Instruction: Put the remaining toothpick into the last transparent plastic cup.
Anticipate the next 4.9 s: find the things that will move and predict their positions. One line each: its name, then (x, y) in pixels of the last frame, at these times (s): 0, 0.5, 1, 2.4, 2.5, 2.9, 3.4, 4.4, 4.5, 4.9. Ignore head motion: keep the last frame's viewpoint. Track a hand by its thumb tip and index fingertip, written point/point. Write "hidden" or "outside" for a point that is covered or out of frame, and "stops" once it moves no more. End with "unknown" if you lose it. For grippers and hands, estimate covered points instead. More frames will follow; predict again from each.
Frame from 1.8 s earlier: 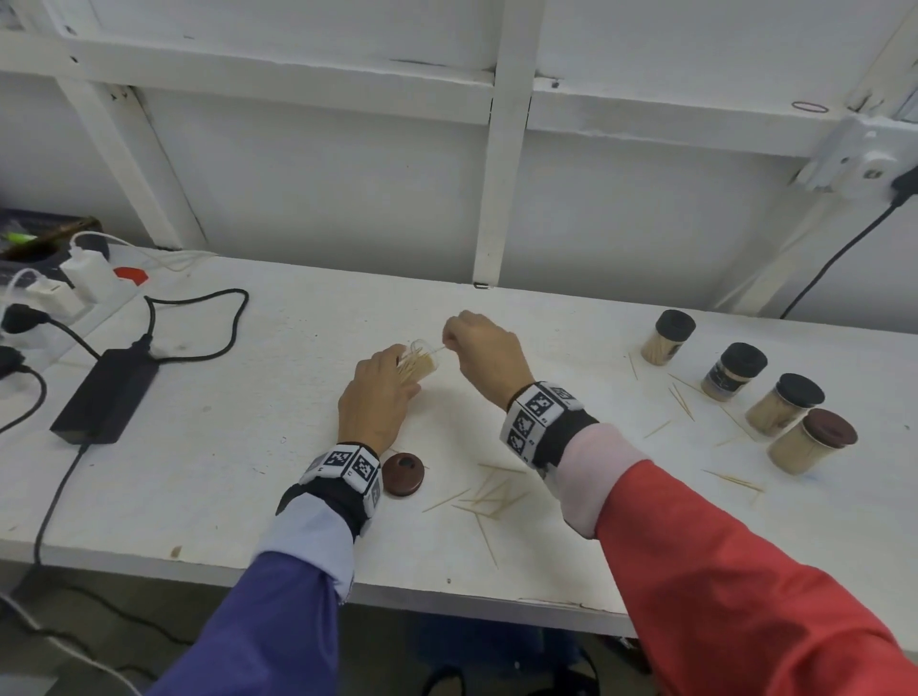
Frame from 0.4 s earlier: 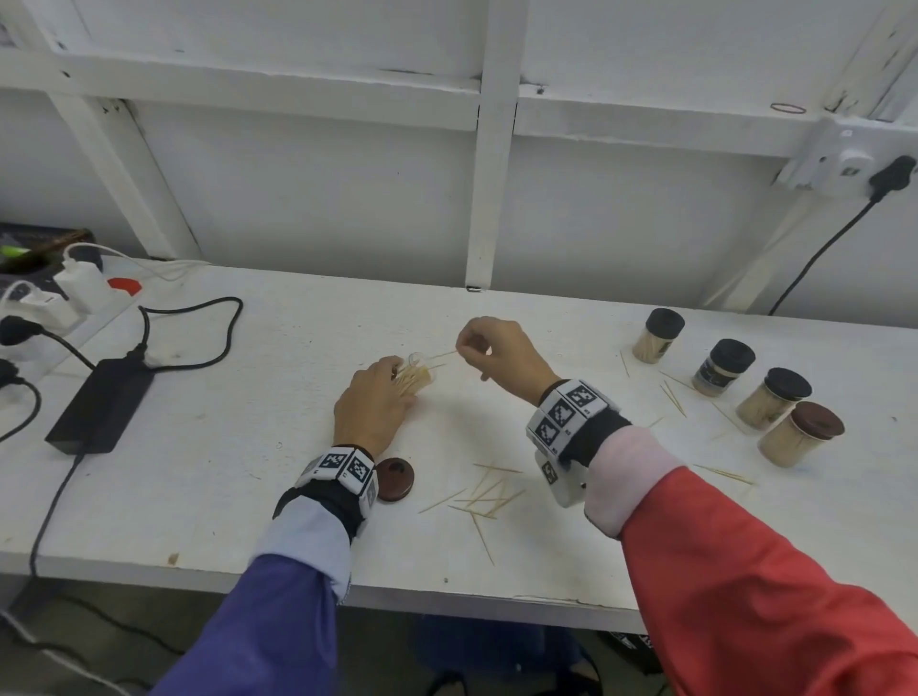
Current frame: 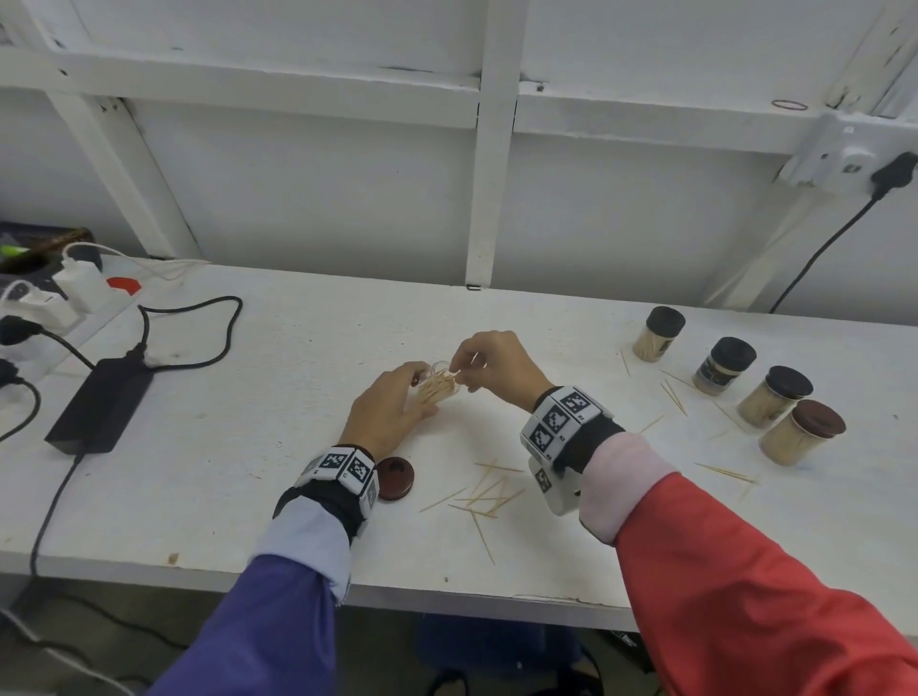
clear plastic toothpick jar: (433, 386) (433, 384) (435, 388) (449, 404) (448, 403) (442, 392) (429, 384) stops
bunch of toothpicks: (488, 495) (488, 495) (477, 498) (462, 394) (461, 391) (450, 378) hidden hidden hidden hidden
left hand: (435, 408)/(429, 371) (434, 404)/(424, 369) (434, 408)/(424, 374) (446, 426)/(443, 393) (450, 426)/(442, 392) (447, 415)/(433, 386) (431, 404)/(417, 373) (440, 403)/(423, 373) (438, 405)/(422, 372) (435, 409)/(423, 376)
right hand: (461, 378)/(458, 372) (462, 401)/(467, 391) (491, 520)/(486, 484) (475, 392)/(472, 393) (469, 392)/(463, 390) (455, 363)/(447, 363) (449, 464)/(442, 468) (449, 402)/(451, 361) (456, 406)/(455, 369) (534, 506)/(553, 486)

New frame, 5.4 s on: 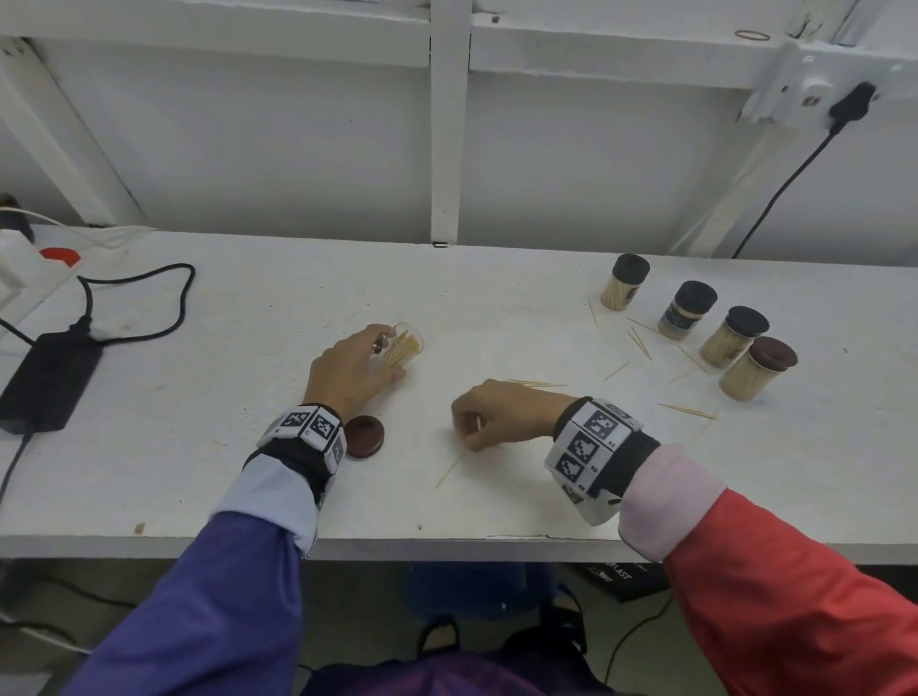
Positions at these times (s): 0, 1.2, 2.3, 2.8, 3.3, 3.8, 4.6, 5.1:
clear plastic toothpick jar: (399, 347) (412, 361) (479, 335) (501, 344) stops
few wooden toothpicks: (638, 342) (638, 342) hidden hidden (636, 345) (538, 327) hidden hidden
left hand: (403, 370)/(390, 336) (423, 378)/(411, 349) (484, 359)/(469, 324) (504, 364)/(490, 330) stops
right hand: (469, 444)/(467, 441) (425, 340)/(416, 341) (644, 333)/(641, 331) (636, 336)/(642, 335) (641, 346)/(641, 348) (540, 328)/(536, 330) (549, 397)/(545, 390) (546, 404)/(552, 395)

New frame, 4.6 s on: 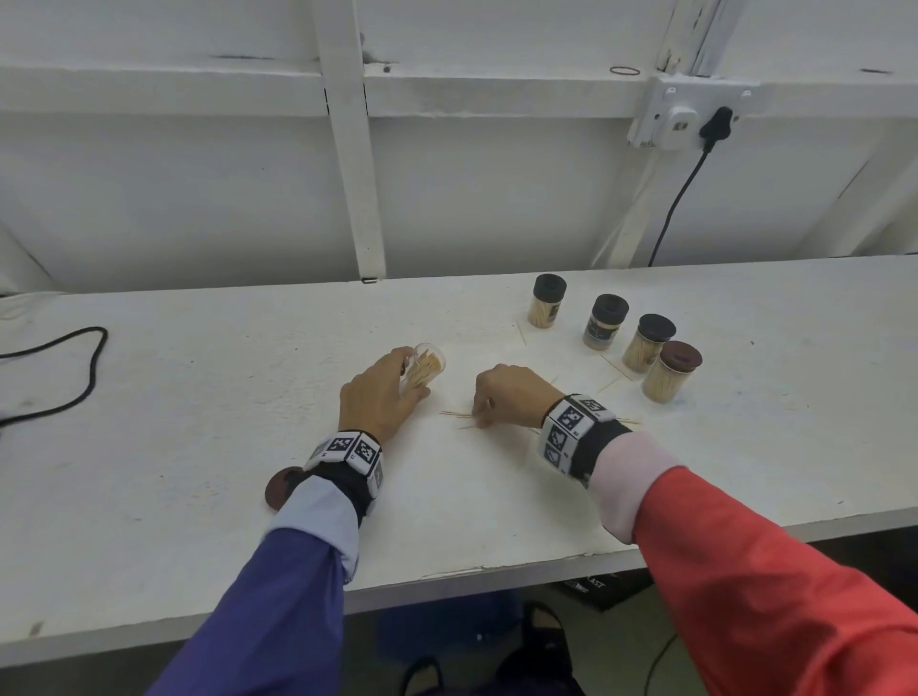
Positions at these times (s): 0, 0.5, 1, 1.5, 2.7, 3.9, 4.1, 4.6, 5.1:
clear plastic toothpick jar: (422, 366) (427, 369) (432, 372) (433, 373) (431, 371) (433, 375) (436, 375) stops
few wooden toothpicks: (459, 415) (459, 415) (461, 422) (452, 422) (471, 415) (468, 381) (446, 362) hidden hidden
left hand: (425, 386)/(409, 357) (429, 390)/(414, 359) (434, 392)/(419, 360) (434, 393)/(422, 361) (435, 391)/(418, 362) (434, 395)/(422, 363) (432, 395)/(425, 362) (441, 397)/(431, 366) (442, 399)/(431, 367)
right hand: (482, 422)/(478, 415) (479, 429)/(485, 419) (486, 416)/(481, 423) (485, 425)/(488, 420) (492, 427)/(479, 416) (482, 382)/(487, 384) (469, 359)/(462, 363) (525, 429)/(521, 395) (554, 434)/(554, 434)

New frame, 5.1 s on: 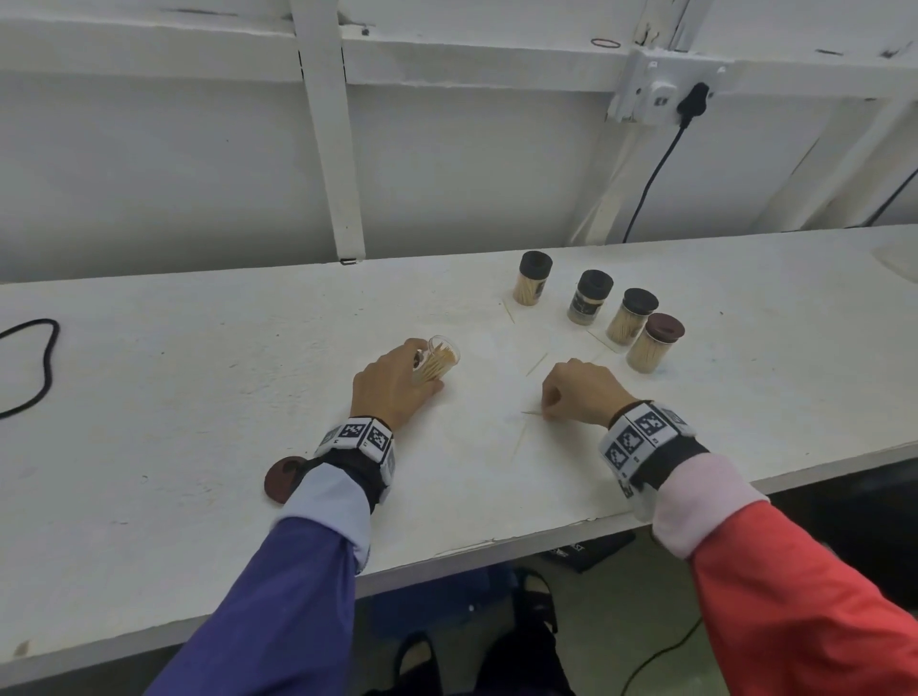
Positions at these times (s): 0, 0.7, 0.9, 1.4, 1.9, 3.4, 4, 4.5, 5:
few wooden toothpicks: (536, 413) (532, 413) (509, 392) (445, 333) hidden hidden hidden hidden hidden
few wooden toothpicks: hidden hidden hidden hidden hidden (593, 385) (528, 325) (450, 332) hidden
left hand: (439, 380)/(425, 348) (440, 382)/(426, 349) (444, 383)/(430, 351) (449, 376)/(429, 351) (449, 379)/(428, 350) (450, 384)/(431, 354) (456, 392)/(440, 360) (451, 381)/(434, 350) (450, 382)/(432, 352)
right hand: (550, 408)/(549, 408) (538, 413)/(551, 407) (523, 381)/(523, 379) (454, 322)/(448, 323) (585, 342)/(587, 331) (601, 385)/(603, 387) (523, 337)/(521, 319) (462, 324)/(452, 323) (510, 328)/(509, 331)

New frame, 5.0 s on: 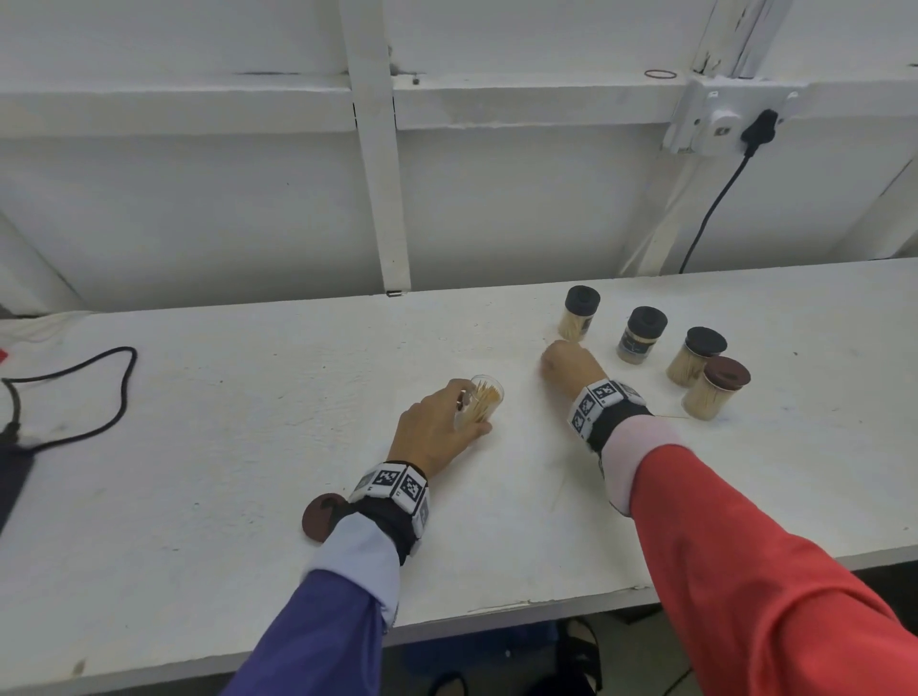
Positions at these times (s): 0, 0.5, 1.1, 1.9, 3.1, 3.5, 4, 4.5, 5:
clear plastic toothpick jar: (480, 400) (480, 401) (483, 403) (480, 402) (550, 389) (569, 386) (588, 389) (586, 389) (593, 395)
wooden toothpick: (550, 358) (550, 362) (575, 402) (551, 483) hidden hidden hidden hidden hidden
left hand: (488, 424)/(471, 390) (489, 425)/(472, 391) (490, 427)/(473, 393) (489, 427)/(472, 392) (565, 412)/(542, 382) (586, 410)/(558, 379) (601, 411)/(574, 379) (600, 411)/(574, 379) (614, 408)/(583, 389)
right hand: (554, 365)/(552, 368) (565, 366)/(549, 359) (587, 399)/(576, 400) (564, 482)/(553, 478) (630, 367)/(614, 357) (672, 433)/(666, 432) (672, 436)/(670, 432) (667, 431)/(666, 427) (610, 363)/(602, 351)

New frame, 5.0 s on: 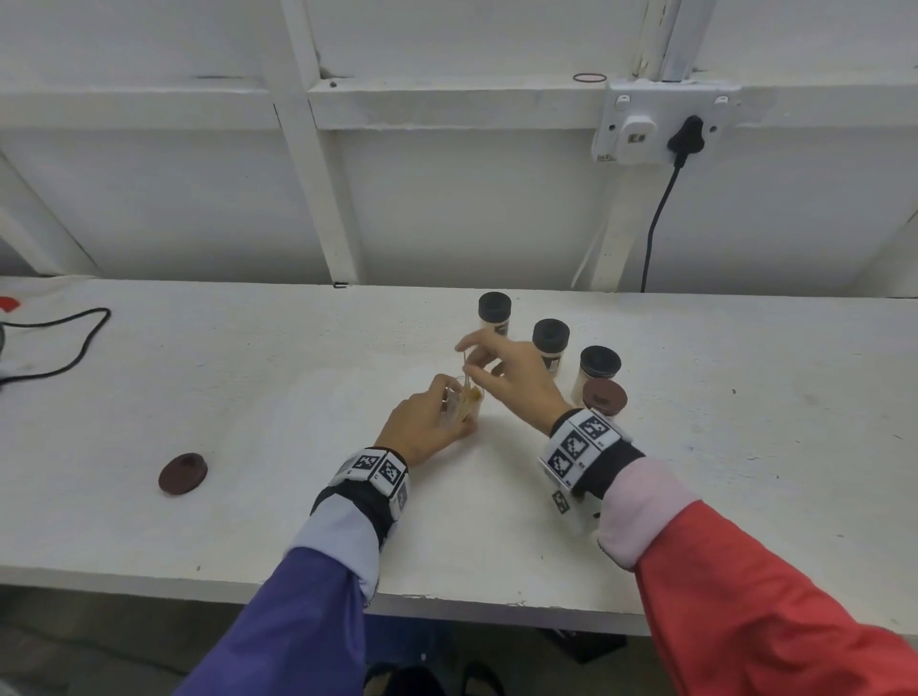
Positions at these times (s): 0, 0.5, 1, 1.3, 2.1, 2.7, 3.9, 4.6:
clear plastic toothpick jar: (465, 400) (458, 404) (460, 404) (459, 406) (463, 408) (462, 406) (394, 376) (312, 314)
round brown lid: (182, 474) (182, 474) hidden hidden (459, 381) (464, 380) (385, 347) (306, 288)
black-lidded toothpick jar: (595, 370) (595, 370) (595, 370) (595, 370) (595, 370) (595, 370) hidden (375, 314)
left hand: (479, 417)/(461, 394) (412, 425)/(406, 369) (240, 445)/(211, 424) (256, 447)/(233, 428) (467, 407)/(471, 373) (466, 413)/(473, 375) (387, 376)/(392, 347) (301, 313)/(319, 289)
right hand: (468, 368)/(460, 355) (446, 406)/(441, 373) (449, 431)/(451, 366) (447, 438)/(452, 397) (444, 434)/(462, 417) (443, 437)/(454, 413) (536, 349)/(533, 335) (372, 311)/(366, 297)

